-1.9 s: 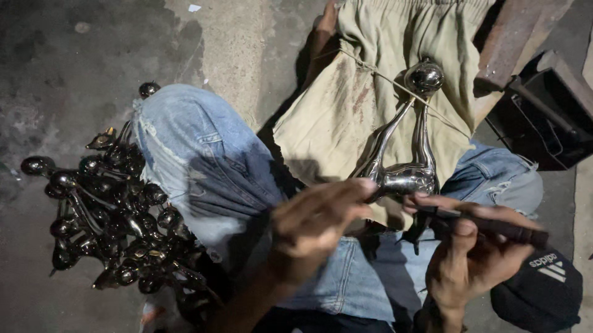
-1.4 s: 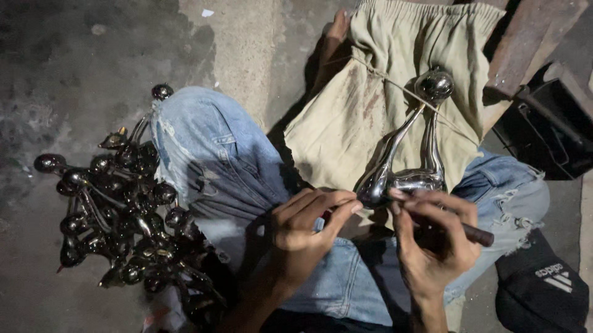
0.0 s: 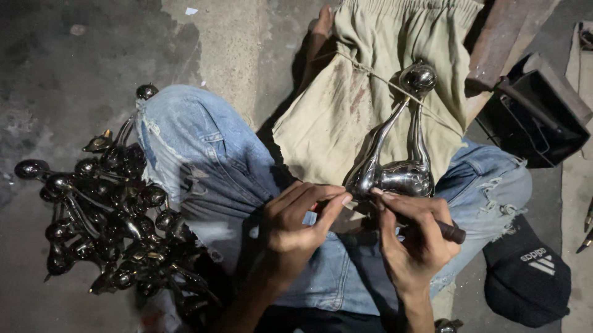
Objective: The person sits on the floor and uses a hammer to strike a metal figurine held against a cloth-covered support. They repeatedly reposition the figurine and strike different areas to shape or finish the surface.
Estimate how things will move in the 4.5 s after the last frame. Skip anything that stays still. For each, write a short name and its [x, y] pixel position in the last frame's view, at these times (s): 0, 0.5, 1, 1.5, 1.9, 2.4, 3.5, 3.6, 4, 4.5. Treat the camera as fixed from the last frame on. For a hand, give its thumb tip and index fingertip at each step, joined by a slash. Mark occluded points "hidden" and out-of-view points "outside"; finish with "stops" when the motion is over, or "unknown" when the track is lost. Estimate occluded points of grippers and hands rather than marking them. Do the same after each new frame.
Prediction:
small metal chisel: [412, 214] [409, 218] [403, 225] [402, 225] [397, 226] [425, 212] [412, 132] [408, 134] [426, 143] [421, 144]
wooden block mallet: [380, 220] [380, 220] [380, 220] [380, 220] [380, 220] [380, 220] [470, 209] [534, 198] [575, 216] outside
left hand: [344, 197]/[339, 190] [346, 200]/[340, 192] [346, 202]/[341, 193] [344, 195]/[338, 189] [345, 197]/[339, 190] [370, 206]/[403, 189] [407, 166]/[413, 114] [408, 165]/[408, 115] [408, 170]/[426, 152] [391, 167]/[411, 134]
right hand: [385, 199]/[393, 197] [384, 201]/[392, 200] [381, 203]/[390, 206] [379, 205]/[389, 209] [378, 210]/[387, 210] [408, 222]/[455, 212] [487, 222]/[487, 214] [533, 232]/[524, 226] [521, 221]/[552, 205] [507, 146]/[574, 110]

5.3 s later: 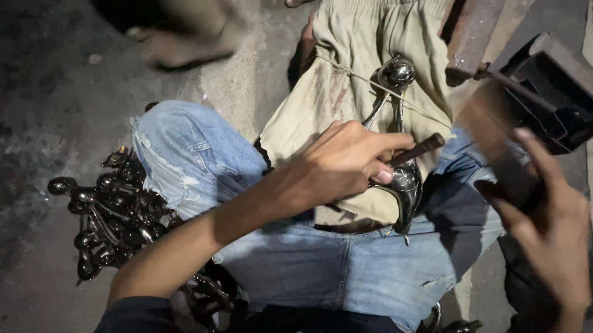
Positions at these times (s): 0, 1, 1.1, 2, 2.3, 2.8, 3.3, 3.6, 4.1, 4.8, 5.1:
shiny metal deer figurine: [400, 180] [400, 180] [400, 180] [400, 180] [400, 180] [400, 180] [400, 180] [368, 182] [370, 173] stops
small metal chisel: [408, 155] [353, 149] [345, 160] [337, 181] [334, 187] [300, 181] [322, 167] [298, 124] [324, 132] [345, 133] [340, 134]
wooden block mallet: [500, 153] [535, 163] [537, 142] [326, 152] [368, 126] [503, 167] [457, 195] [423, 243] [532, 171] [403, 60] [427, 22]
left hand: [393, 170]/[419, 141] [360, 168]/[357, 153] [356, 167]/[355, 157] [346, 183]/[346, 175] [342, 183]/[345, 180] [317, 179]/[312, 172] [348, 169]/[338, 161] [323, 126]/[319, 120] [337, 143]/[332, 136] [342, 140]/[338, 137] [331, 143]/[343, 150]
right hand: [486, 188]/[530, 147] [467, 196]/[500, 199] [469, 185]/[507, 179] [459, 157]/[403, 88] [462, 175]/[418, 97] [485, 211]/[506, 157] [416, 228]/[434, 209] [375, 271]/[397, 241] [465, 186]/[498, 168] [455, 117]/[430, 47] [448, 100]/[458, 11]

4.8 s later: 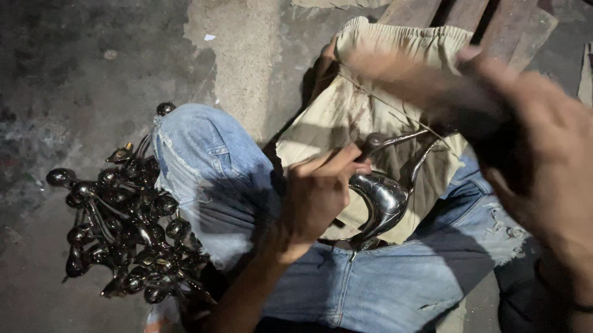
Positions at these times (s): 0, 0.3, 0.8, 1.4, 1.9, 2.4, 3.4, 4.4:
small metal chisel: [365, 153] [361, 153] [359, 162] [351, 149] [349, 162] [353, 139] [395, 137] [410, 155]
wooden block mallet: [431, 91] [464, 60] [394, 138] [417, 90] [350, 130] [382, 102] [440, 105] [499, 161]
left hand: [361, 159]/[358, 156] [352, 161]/[363, 169] [355, 164]/[358, 163] [367, 159]/[349, 160] [359, 163]/[360, 165] [374, 150]/[361, 133] [378, 150]/[390, 126] [386, 150]/[428, 137]
right hand: [474, 147]/[459, 81] [474, 132]/[496, 54] [481, 162]/[430, 118] [468, 144]/[464, 68] [468, 133]/[411, 100] [476, 106]/[421, 76] [484, 150]/[474, 95] [495, 200]/[536, 153]

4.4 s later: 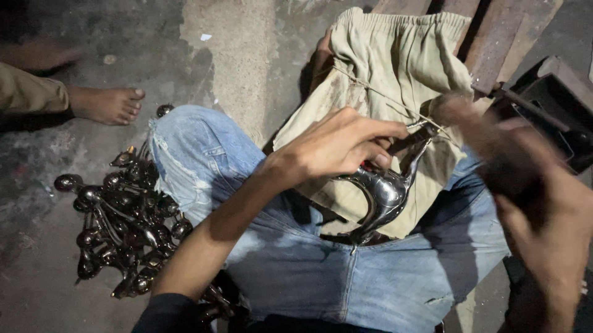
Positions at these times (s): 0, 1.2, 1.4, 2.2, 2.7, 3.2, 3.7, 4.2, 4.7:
small metal chisel: [400, 146] [333, 159] [301, 155] [5, 115] [387, 121] [408, 136] [411, 139] [403, 135] [368, 127]
wooden block mallet: [489, 148] [357, 123] [325, 141] [520, 164] [515, 179] [499, 171] [559, 147] [562, 119] [542, 147]
left hand: [377, 142]/[417, 127] [341, 165]/[348, 167] [335, 177]/[335, 181] [81, 112]/outside [370, 145]/[393, 102] [387, 153]/[419, 122] [386, 154]/[426, 124] [375, 151]/[399, 121] [373, 150]/[368, 142]
right hand: [487, 188]/[525, 139] [446, 146]/[425, 97] [439, 135]/[374, 103] [493, 200]/[529, 168] [479, 204]/[510, 198] [455, 199]/[485, 189] [493, 174]/[539, 155] [487, 169]/[526, 130] [479, 184]/[517, 173]

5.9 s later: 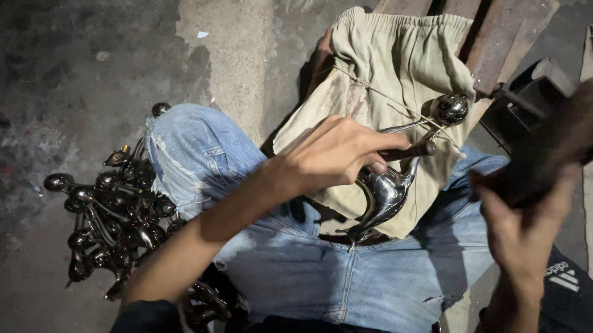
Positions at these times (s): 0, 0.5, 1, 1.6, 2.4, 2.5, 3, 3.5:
small metal chisel: [404, 154] [405, 157] [401, 138] [394, 141] [352, 150] [345, 149] [323, 174] [299, 145]
wooden block mallet: [551, 148] [469, 191] [522, 157] [524, 130] [388, 125] [366, 107] [358, 151] [476, 149]
left hand: [373, 146]/[410, 137] [378, 160]/[409, 142] [376, 153]/[400, 122] [368, 142]/[381, 132] [346, 154]/[350, 151] [339, 155]/[353, 159] [330, 168]/[330, 171] [313, 155]/[315, 150]
right hand: [484, 178]/[545, 133] [465, 228]/[486, 175] [491, 190]/[531, 158] [492, 165]/[519, 106] [483, 135]/[419, 101] [463, 133]/[422, 81] [474, 145]/[376, 124] [487, 201]/[512, 115]

